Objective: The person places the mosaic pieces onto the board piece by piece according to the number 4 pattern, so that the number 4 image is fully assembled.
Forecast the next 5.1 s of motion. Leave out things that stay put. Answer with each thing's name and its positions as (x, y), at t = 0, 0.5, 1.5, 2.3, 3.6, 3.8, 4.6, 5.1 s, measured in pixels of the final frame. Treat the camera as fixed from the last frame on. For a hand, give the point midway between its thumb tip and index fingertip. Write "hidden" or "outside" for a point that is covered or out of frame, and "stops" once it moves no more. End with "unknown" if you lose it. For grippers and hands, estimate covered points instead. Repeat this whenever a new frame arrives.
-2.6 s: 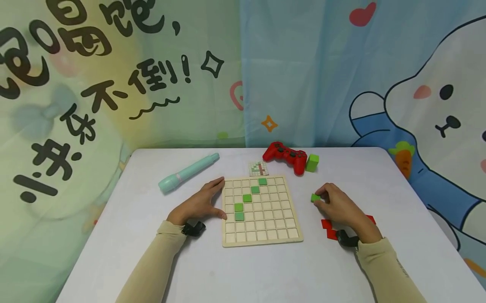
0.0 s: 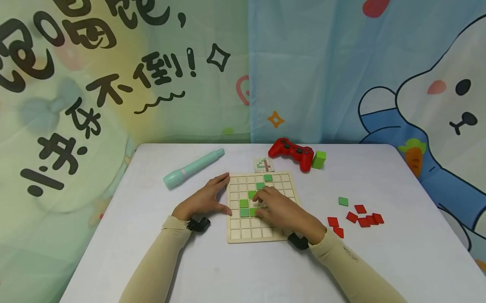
mint green square tile: (343, 201) (343, 201) (343, 201) (343, 199) (302, 193) (291, 194) (265, 209) (263, 211)
right hand: (262, 204) (325, 168) (343, 192) (341, 198) (305, 193) (294, 194) (269, 209) (267, 212)

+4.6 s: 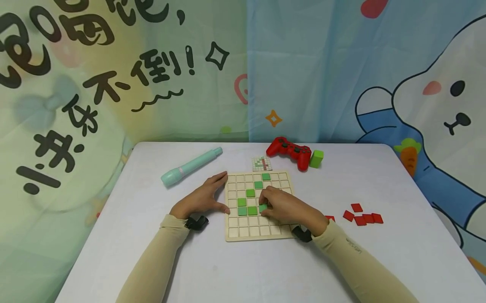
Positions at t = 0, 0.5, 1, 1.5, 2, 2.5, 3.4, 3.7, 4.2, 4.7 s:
red square tile: (377, 218) (377, 218) (377, 218) (377, 218) (377, 218) (377, 218) (378, 217) (378, 218) (372, 207) (312, 184)
right hand: (267, 208) (265, 211) (268, 206) (304, 198) (368, 199) (377, 206) (378, 215) (379, 217) (372, 207) (315, 184)

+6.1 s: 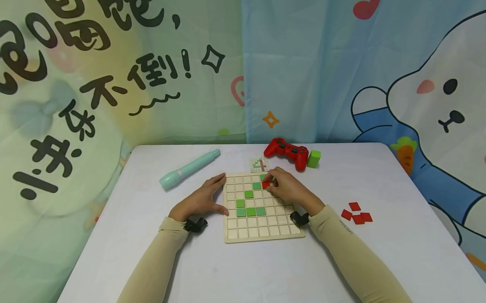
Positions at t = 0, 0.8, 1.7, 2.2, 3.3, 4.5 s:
red square tile: (328, 219) (328, 219) (328, 219) (328, 219) (326, 217) (305, 197)
right hand: (270, 185) (274, 179) (333, 200) (331, 213) (333, 216) (311, 198)

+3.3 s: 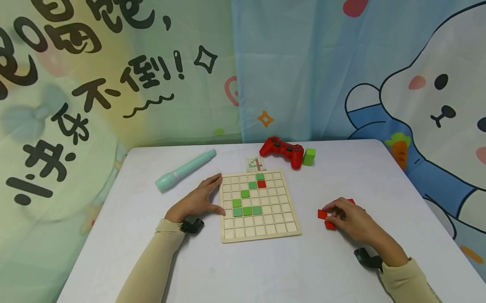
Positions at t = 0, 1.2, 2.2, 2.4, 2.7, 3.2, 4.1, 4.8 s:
red square tile: (322, 215) (300, 195) (262, 191) stops
right hand: (328, 213) (306, 196) (269, 191) (269, 192) (269, 193) (296, 188) (328, 211) (335, 225)

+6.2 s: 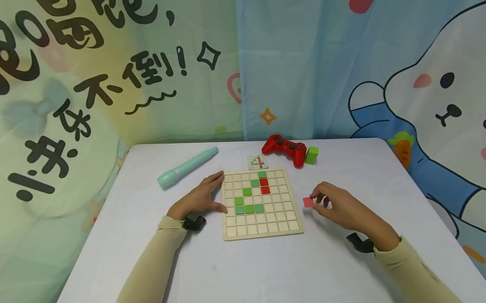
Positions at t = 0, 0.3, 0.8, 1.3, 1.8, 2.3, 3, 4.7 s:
red square tile: (308, 202) (290, 196) (271, 197) (267, 198) stops
right hand: (316, 203) (299, 197) (280, 196) (275, 198) (275, 198) (311, 192) (363, 204) (368, 206)

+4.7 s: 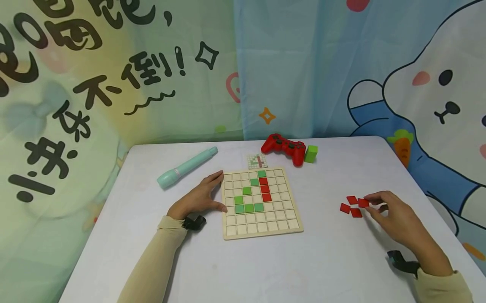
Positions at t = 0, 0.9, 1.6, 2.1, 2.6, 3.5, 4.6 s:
red square tile: (363, 203) (290, 199) (268, 206) stops
right hand: (367, 204) (296, 200) (275, 205) (276, 206) (281, 201) (362, 203) (359, 213)

